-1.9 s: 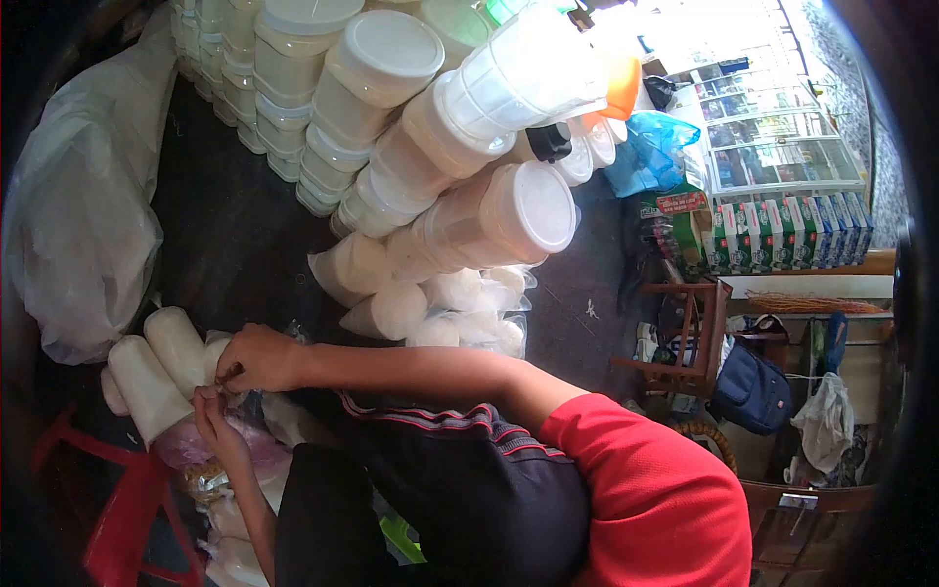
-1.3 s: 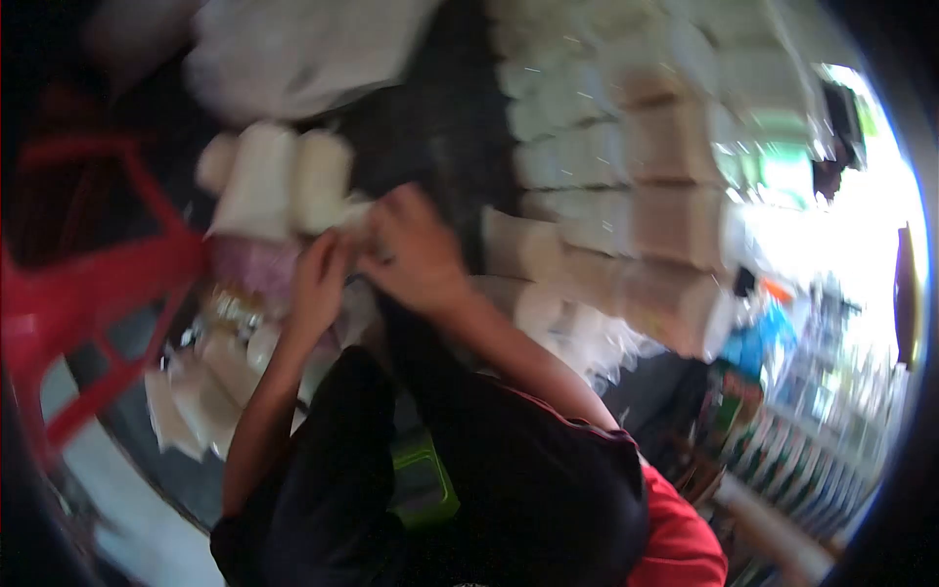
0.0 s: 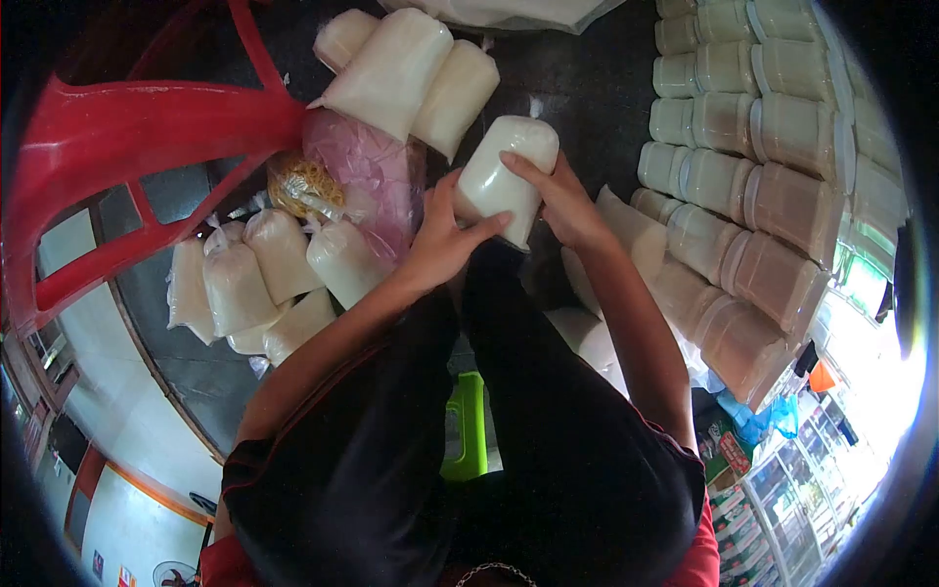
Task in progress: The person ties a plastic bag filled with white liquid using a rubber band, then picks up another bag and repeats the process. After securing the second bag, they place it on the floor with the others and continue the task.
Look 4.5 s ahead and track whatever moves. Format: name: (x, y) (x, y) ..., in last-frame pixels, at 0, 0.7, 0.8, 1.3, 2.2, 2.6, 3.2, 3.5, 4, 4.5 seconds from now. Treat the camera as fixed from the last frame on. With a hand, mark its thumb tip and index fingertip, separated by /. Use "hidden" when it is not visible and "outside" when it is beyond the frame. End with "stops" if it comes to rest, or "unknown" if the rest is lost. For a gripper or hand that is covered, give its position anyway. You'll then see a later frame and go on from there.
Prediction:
tied plastic bag with white contents: (506, 175) (522, 119) stops
plastic bag with white contents: (634, 232) (634, 232) (634, 232) (634, 232) (634, 232) (634, 232) (634, 232) (629, 239) (602, 214) (548, 210)
thin yellow rubber band: hidden hidden hidden (469, 198) (480, 217) (501, 220) hidden hidden hidden hidden
left hand: (502, 213)/(461, 168) (453, 213)/(449, 190) (453, 207)/(450, 186) (446, 212)/(447, 197) (472, 222)/(470, 213) (483, 208)/(476, 202) (510, 235)/(508, 241) (495, 235)/(492, 243) (500, 219)/(497, 208) (487, 185)/(530, 226)
right hand: (512, 149)/(518, 132) (535, 121)/(551, 119) (522, 135)/(553, 132) (488, 204)/(491, 189) (485, 225)/(488, 219) (527, 246)/(523, 239) (687, 272)/(704, 267) (665, 258)/(672, 264) (649, 263)/(658, 261) (570, 287)/(575, 273)

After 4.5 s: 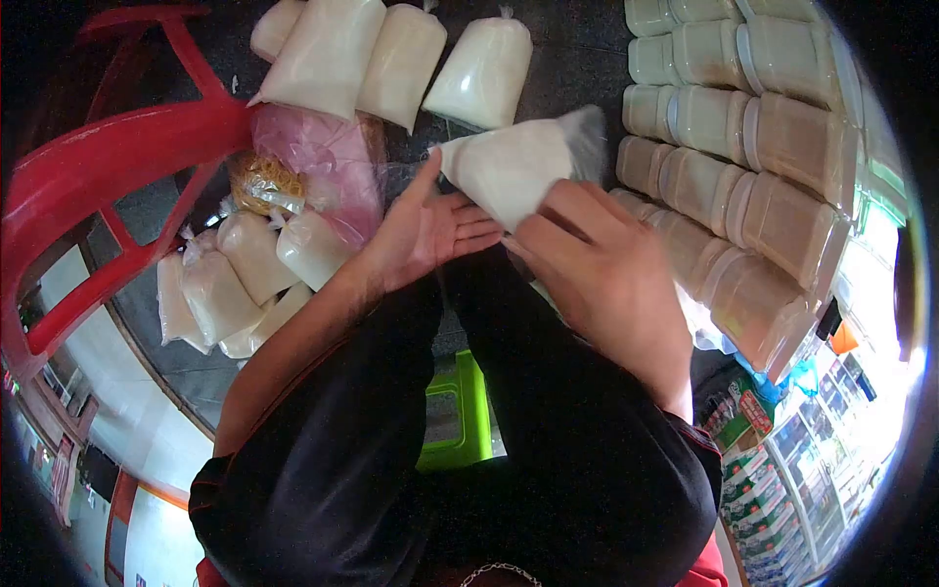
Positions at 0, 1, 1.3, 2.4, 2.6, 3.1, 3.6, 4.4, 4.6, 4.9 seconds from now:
plastic bag with white contents: (514, 167) (473, 153) (475, 164) (471, 164) (477, 158) (474, 160) (479, 155) (476, 159) (474, 159) (468, 159)
left hand: (437, 149)/(499, 188) (442, 160)/(426, 167) (434, 161)/(421, 170) (456, 188)/(435, 109) (452, 187)/(460, 157) (447, 172)/(457, 147) (450, 174)/(465, 152) (451, 172)/(460, 151) (451, 180)/(464, 153) (431, 181)/(440, 158)
right hand: (532, 253)/(533, 236) (469, 240)/(470, 222) (507, 182)/(544, 178) (534, 177)/(554, 186) (530, 185)/(552, 172) (498, 191)/(502, 150) (487, 183)/(492, 153) (499, 181)/(502, 154) (486, 176)/(487, 154) (494, 172)/(490, 157)

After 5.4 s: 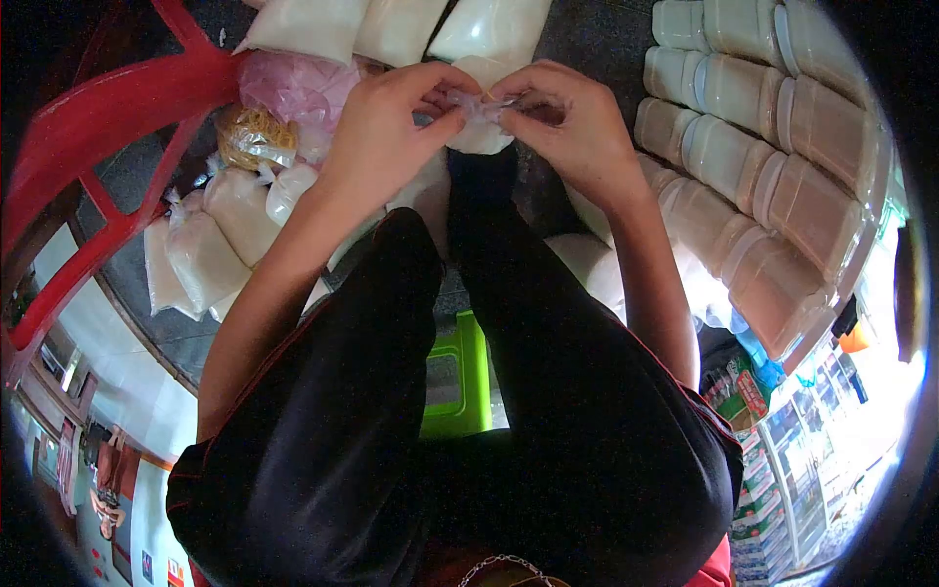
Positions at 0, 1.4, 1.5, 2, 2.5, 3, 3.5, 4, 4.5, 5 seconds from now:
left hand: (459, 114)/(470, 89) (465, 112)/(468, 92) (464, 113)/(468, 93) (473, 109)/(470, 91) (464, 109)/(466, 88) (465, 118)/(465, 82) (461, 116)/(467, 88) (456, 115)/(440, 92) (447, 143)/(471, 104) (450, 151)/(466, 104)

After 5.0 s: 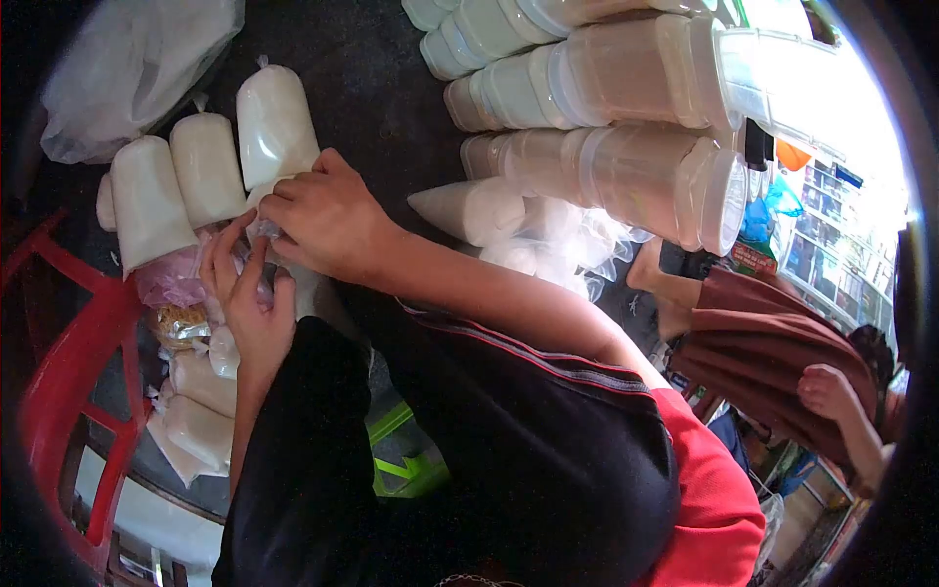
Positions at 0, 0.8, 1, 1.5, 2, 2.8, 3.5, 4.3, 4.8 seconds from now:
plastic bag with white contents: (268, 217) (264, 218) (265, 224) (288, 231) (234, 316) outside hidden hidden hidden
thin yellow rubber band: hidden hidden hidden (286, 204) (217, 276) hidden hidden hidden hidden
left hand: (276, 276)/(263, 235) (290, 236)/(244, 192) (291, 223)/(250, 167) (277, 206)/(283, 177) (160, 255)/(188, 214) unknown
right hand: (279, 242)/(277, 215) (267, 239)/(264, 215) (269, 244)/(265, 221) (293, 223)/(282, 202) (258, 302)/(223, 294) unknown

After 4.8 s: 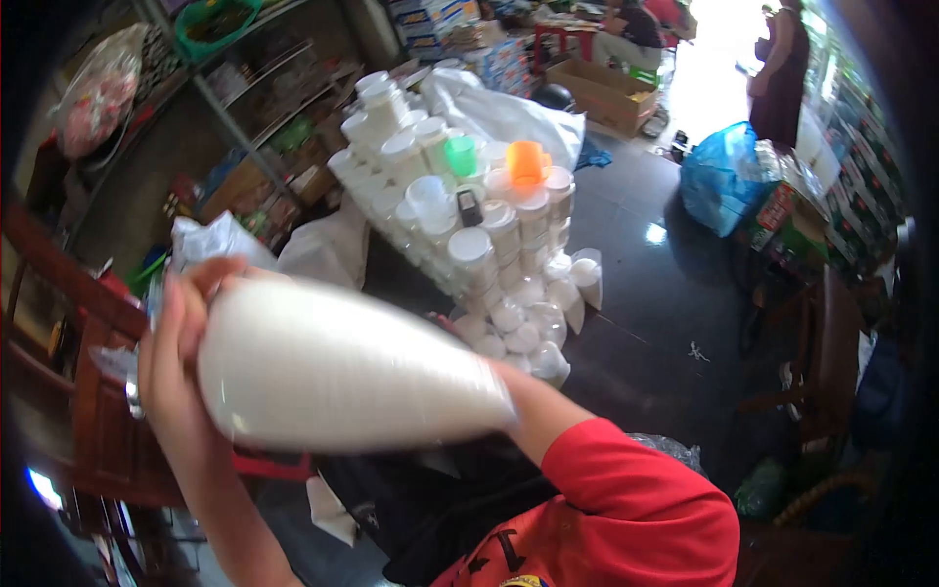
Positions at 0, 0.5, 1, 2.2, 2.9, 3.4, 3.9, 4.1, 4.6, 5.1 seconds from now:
plastic bag with white contents: (345, 367) (292, 367) (253, 411) (286, 421) (292, 447) (291, 456) (296, 459) (291, 453) (283, 443) (291, 431)
thin yellow rubber band: hidden hidden hidden hidden (262, 426) (266, 450) (274, 448) (265, 435) hidden hidden
left hand: (164, 287)/(205, 318) (245, 326)/(270, 340) (233, 364)/(261, 374) (257, 421)/(266, 414) (262, 437)/(272, 445) (265, 453)/(276, 464) (267, 455)/(272, 463) (260, 444)/(265, 446) (258, 430)/(244, 432) (248, 417)/(239, 408)
right hand: (231, 361)/(208, 332) (251, 414)/(248, 411) (247, 411)/(261, 402) (279, 406)/(253, 408) (269, 434)/(265, 433) (270, 446)/(269, 450) (272, 443)/(278, 450) (264, 433)/(273, 441) (270, 443)/(279, 439) (246, 400)/(261, 417)

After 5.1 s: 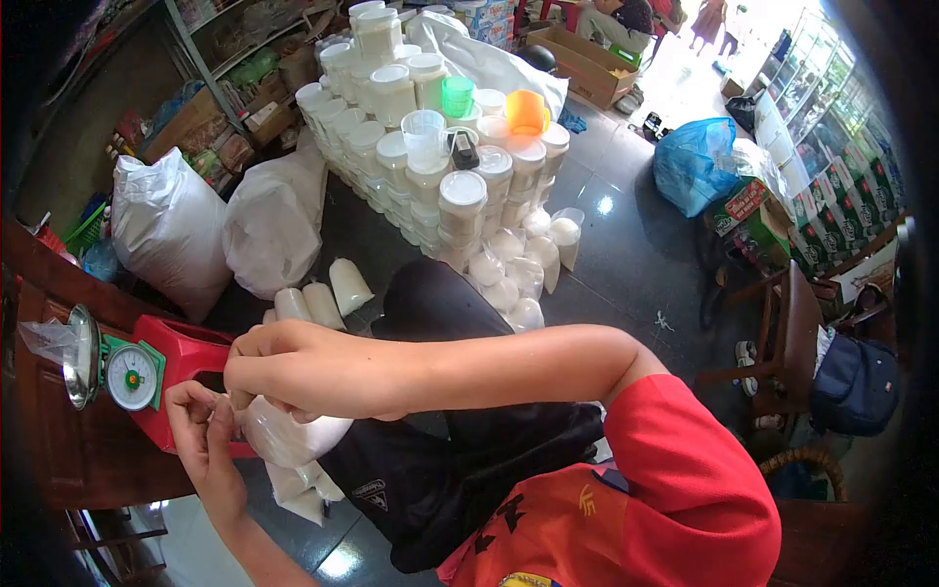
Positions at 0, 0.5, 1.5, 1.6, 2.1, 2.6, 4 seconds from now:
plastic bag with white contents: (295, 424) (270, 413) (270, 423) (269, 426) (271, 430) (273, 431) (261, 408)
left hand: (224, 409)/(208, 395) (193, 400)/(179, 382) (194, 407)/(180, 397) (191, 408)/(177, 399) (194, 414)/(184, 392) (196, 410)/(192, 390) (219, 382)/(231, 390)
right hand: (233, 390)/(254, 412) (220, 380)/(219, 404) (228, 411)/(224, 394) (228, 410)/(229, 394) (227, 410)/(234, 384) (229, 411)/(236, 388) (258, 383)/(263, 380)

